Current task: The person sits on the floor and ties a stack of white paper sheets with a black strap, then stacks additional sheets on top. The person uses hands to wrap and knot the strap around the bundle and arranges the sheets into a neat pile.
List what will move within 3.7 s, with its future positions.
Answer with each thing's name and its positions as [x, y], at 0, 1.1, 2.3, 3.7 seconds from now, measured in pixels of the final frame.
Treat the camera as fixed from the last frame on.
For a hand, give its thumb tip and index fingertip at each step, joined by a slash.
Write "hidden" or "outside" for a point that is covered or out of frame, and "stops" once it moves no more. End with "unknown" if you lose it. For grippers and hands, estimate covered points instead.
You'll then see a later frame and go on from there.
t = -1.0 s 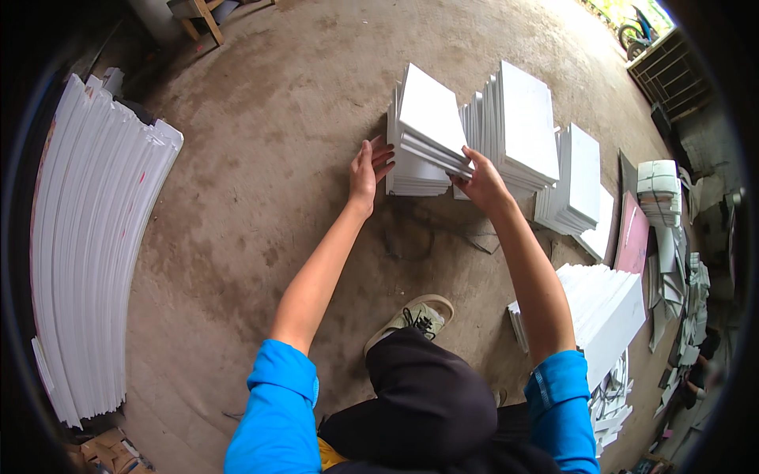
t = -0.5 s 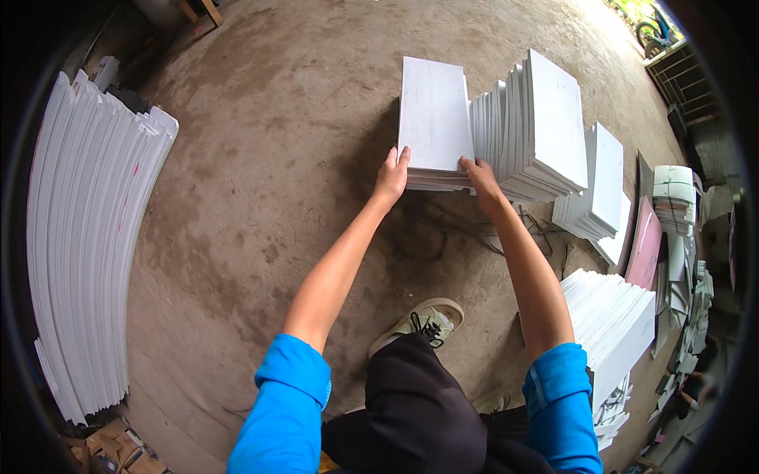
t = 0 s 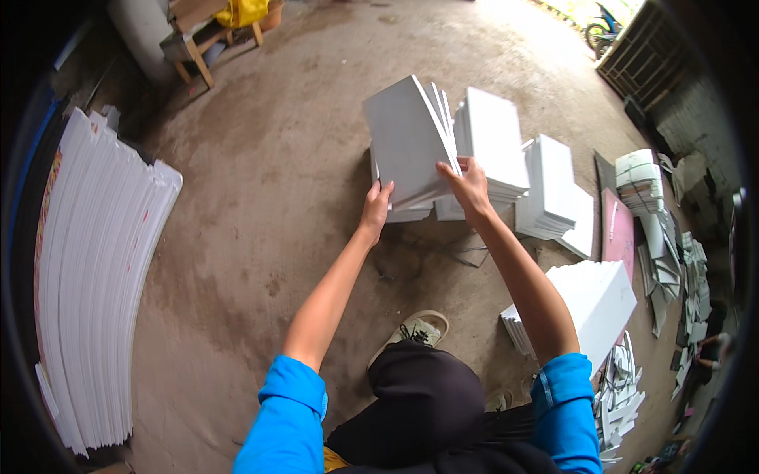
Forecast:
bunch of white sheets: [412, 142] [657, 312] [617, 317] [617, 322]
left hand: [392, 178]/[388, 176] [626, 311]/[638, 280] [607, 307]/[602, 263] [385, 222]/[370, 202]
right hand: [439, 166]/[458, 162] [636, 319]/[654, 311] [610, 324]/[613, 323] [428, 206]/[435, 199]

